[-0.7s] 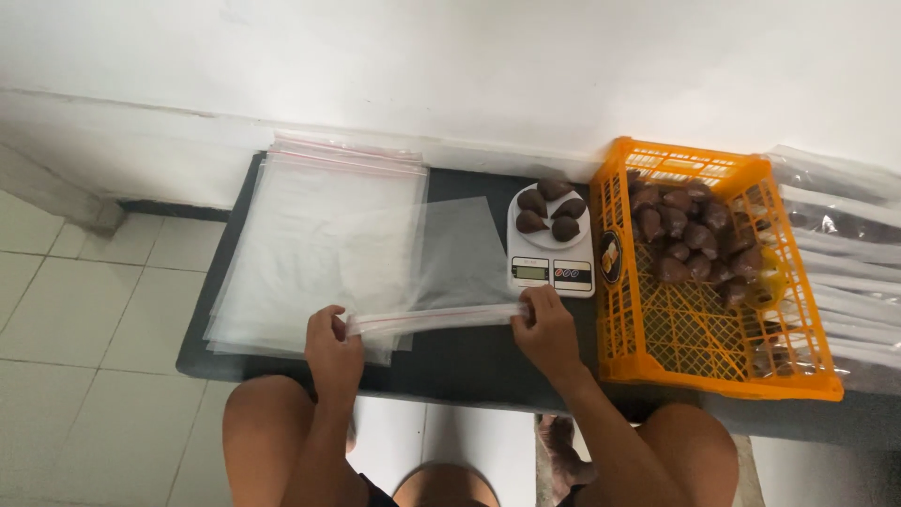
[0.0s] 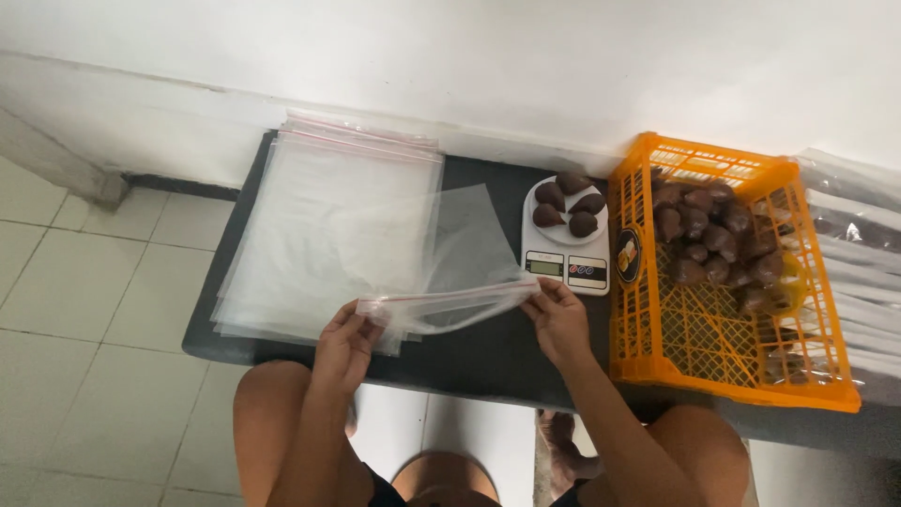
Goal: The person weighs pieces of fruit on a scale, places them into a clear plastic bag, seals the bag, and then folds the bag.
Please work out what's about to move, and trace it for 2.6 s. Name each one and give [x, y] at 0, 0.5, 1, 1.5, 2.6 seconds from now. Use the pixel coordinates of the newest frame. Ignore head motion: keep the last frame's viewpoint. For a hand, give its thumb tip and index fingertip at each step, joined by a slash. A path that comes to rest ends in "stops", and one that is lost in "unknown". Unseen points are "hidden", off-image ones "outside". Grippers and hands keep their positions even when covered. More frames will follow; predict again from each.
clear plastic zip bag: [439, 265] [445, 273] [451, 280] [450, 258] [443, 253]
left hand: [364, 312]/[361, 303] [376, 315]/[372, 303] [374, 312]/[374, 310] [368, 303]/[366, 292] [359, 301]/[358, 285]
right hand: [533, 291]/[536, 277] [533, 292]/[529, 287] [536, 294]/[536, 292] [551, 285]/[546, 275] [530, 296]/[534, 281]

